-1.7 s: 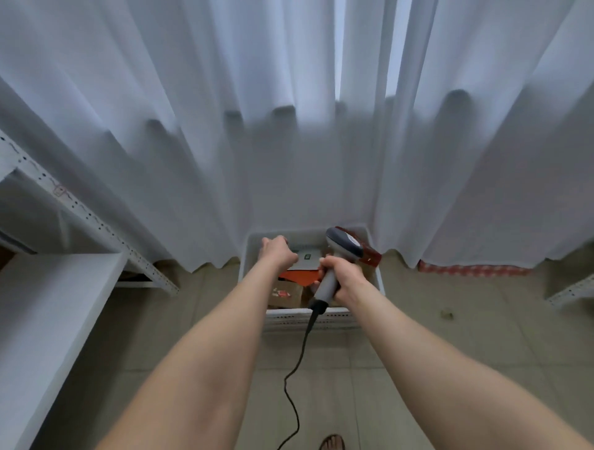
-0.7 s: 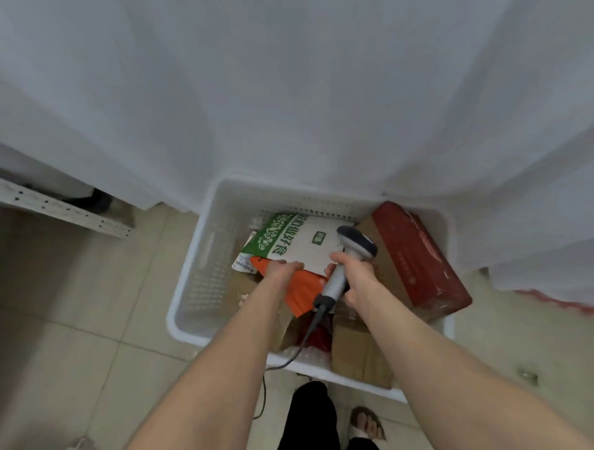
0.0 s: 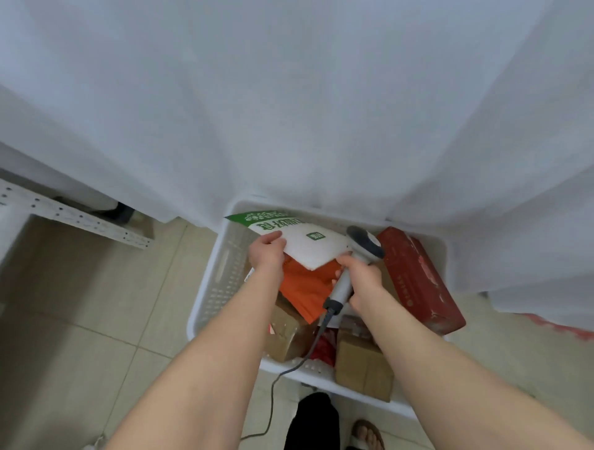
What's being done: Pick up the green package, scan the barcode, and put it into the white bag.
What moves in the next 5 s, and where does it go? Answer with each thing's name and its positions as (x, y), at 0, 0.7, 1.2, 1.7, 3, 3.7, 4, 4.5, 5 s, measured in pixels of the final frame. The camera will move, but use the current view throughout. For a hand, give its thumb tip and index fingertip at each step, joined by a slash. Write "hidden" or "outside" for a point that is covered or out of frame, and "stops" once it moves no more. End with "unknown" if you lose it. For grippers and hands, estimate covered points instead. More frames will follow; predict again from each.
left hand: (283, 243)/(281, 234) outside unknown

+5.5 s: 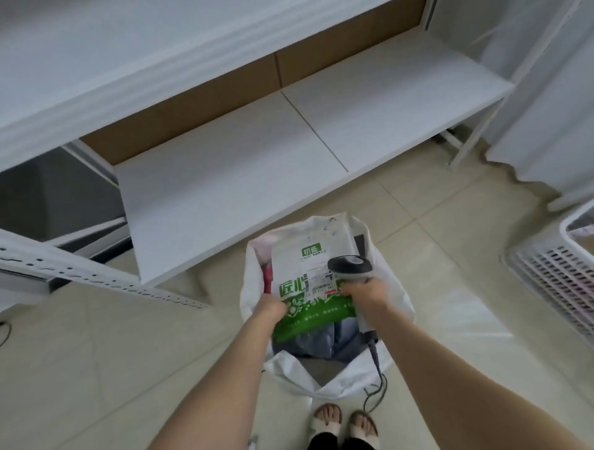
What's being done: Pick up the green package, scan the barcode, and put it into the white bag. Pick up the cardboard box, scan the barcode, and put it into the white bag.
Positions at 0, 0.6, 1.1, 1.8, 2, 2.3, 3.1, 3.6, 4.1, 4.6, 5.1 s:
gray corded barcode scanner: (355, 288) (333, 300) (493, 265) outside outside outside outside outside outside outside outside
green and white package: (311, 276) (296, 289) (358, 320) hidden hidden hidden hidden hidden hidden hidden hidden
left hand: (284, 307)/(277, 304) (286, 308)/(292, 306) (399, 227)/(397, 216) outside outside outside outside outside outside outside outside
right hand: (339, 290)/(343, 289) (319, 305)/(325, 303) (464, 263)/(474, 262) outside outside outside outside outside outside outside outside

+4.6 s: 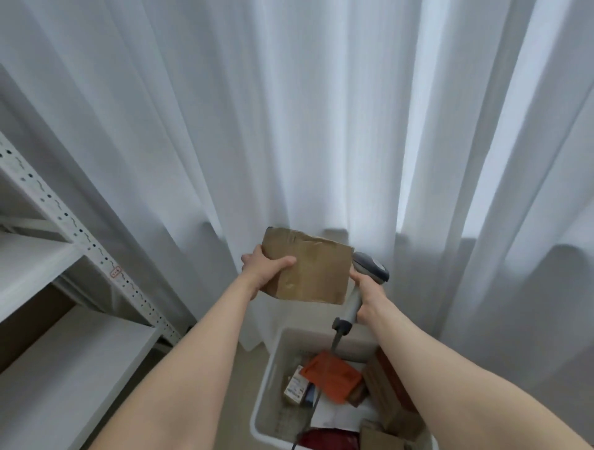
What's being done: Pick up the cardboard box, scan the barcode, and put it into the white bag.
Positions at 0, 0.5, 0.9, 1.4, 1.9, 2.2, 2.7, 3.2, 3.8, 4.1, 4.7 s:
gray corded barcode scanner: (362, 286) (356, 268) (360, 269) (364, 272) (343, 269) (335, 267) (329, 267) (323, 283) (238, 404) outside outside
cardboard box labeled 4432: (306, 266) (317, 249) (309, 248) (304, 253) (293, 263) (289, 271) (283, 274) (267, 277) (168, 400) outside outside
left hand: (296, 258)/(270, 251) (286, 227)/(283, 247) (290, 239)/(295, 249) (289, 259)/(279, 256) (283, 269)/(259, 267) (276, 278)/(268, 274) (270, 281)/(266, 278) (248, 276)/(253, 286) (141, 402)/(151, 403) outside outside
right hand: (343, 269)/(346, 278) (336, 269)/(341, 266) (343, 276)/(340, 267) (349, 275)/(349, 269) (326, 266)/(326, 266) (317, 264)/(319, 265) (312, 265)/(314, 266) (303, 279)/(313, 278) (204, 417)/(215, 401) outside outside

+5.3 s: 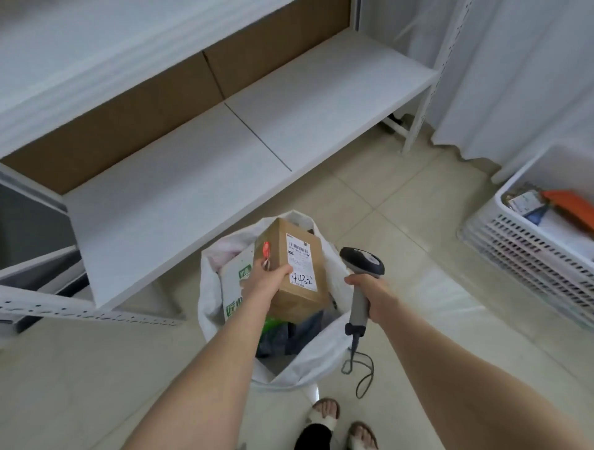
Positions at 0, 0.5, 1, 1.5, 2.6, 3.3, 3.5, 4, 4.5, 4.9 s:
gray corded barcode scanner: (361, 283) (356, 282) (365, 268) (355, 268) (357, 241) (349, 254) (334, 252) (269, 239) (263, 255) (307, 264)
green and white package: (238, 283) (238, 283) (238, 283) (264, 280) (261, 265) (261, 265) (261, 265) (261, 265) (266, 264) (271, 260)
cardboard box labeled 4432: (291, 269) (304, 273) (328, 266) stops
white woven bag: (277, 304) (277, 304) (293, 284) (291, 287) (277, 267) (290, 271) (291, 265) (299, 267) (297, 262) (293, 261)
left hand: (293, 267)/(273, 259) (308, 281)/(283, 260) (331, 290)/(308, 254) (293, 268)/(284, 261) (201, 228)/(208, 233) (215, 249)/(217, 252) (220, 246)/(220, 244) (235, 224)/(238, 227) (219, 220)/(214, 226) (263, 282)/(264, 259)
right hand: (345, 282)/(351, 281) (342, 280)/(344, 276) (352, 265)/(351, 261) (342, 268)/(344, 264) (343, 245)/(351, 251) (343, 259)/(359, 260) (328, 256)/(347, 257) (262, 248)/(265, 246) (255, 262)/(262, 259) (296, 263)/(303, 266)

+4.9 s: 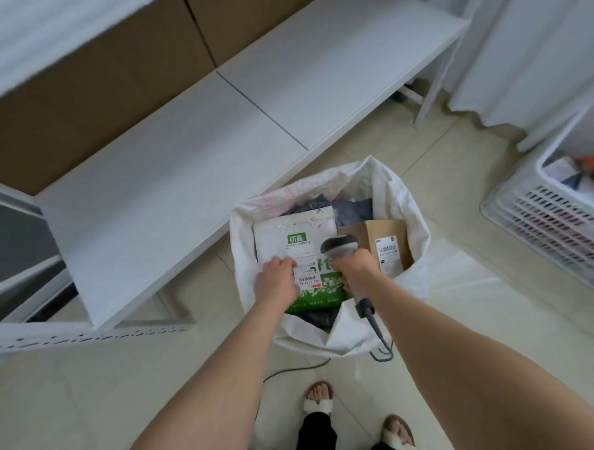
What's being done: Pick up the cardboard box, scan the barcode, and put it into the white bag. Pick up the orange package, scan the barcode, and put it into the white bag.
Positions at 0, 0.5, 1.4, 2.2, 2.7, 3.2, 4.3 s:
gray corded barcode scanner: (346, 263) (379, 301) (481, 257) outside outside outside outside
green and white package: (300, 260) (324, 251) (324, 251) (324, 251) hidden hidden hidden
orange MISTINE package: (588, 161) (588, 161) (588, 161) (588, 161) (588, 161) outside outside
white woven bag: (329, 260) (317, 274) (303, 204) stops
left hand: (296, 288)/(292, 259) (312, 366)/(309, 353) (356, 228)/(352, 225) outside outside outside outside
right hand: (335, 263)/(340, 265) (369, 302)/(372, 303) (457, 259)/(465, 259) outside outside outside outside

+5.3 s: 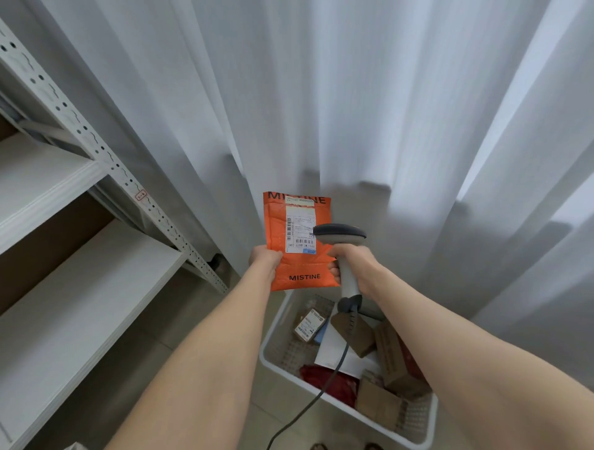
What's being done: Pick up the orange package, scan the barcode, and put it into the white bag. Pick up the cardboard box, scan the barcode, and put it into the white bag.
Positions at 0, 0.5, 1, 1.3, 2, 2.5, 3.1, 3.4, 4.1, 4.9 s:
gray corded barcode scanner: (344, 258) (342, 257) (336, 259) (327, 262) (311, 275) (304, 325) (212, 422) outside outside outside
orange MISTINE package: (301, 240) (297, 238) (289, 240) (280, 243) (264, 251) (243, 294) (103, 437) outside outside outside
left hand: (282, 257)/(284, 250) (274, 255)/(278, 249) (265, 257)/(268, 251) (258, 258)/(260, 252) (243, 269)/(249, 258) (224, 303)/(228, 294) (103, 416)/(113, 396) outside outside outside
right hand: (327, 257)/(329, 258) (326, 257)/(325, 258) (319, 260)/(320, 261) (312, 263)/(311, 263) (294, 275)/(294, 274) (285, 327)/(286, 321) (182, 431)/(194, 415) outside outside outside

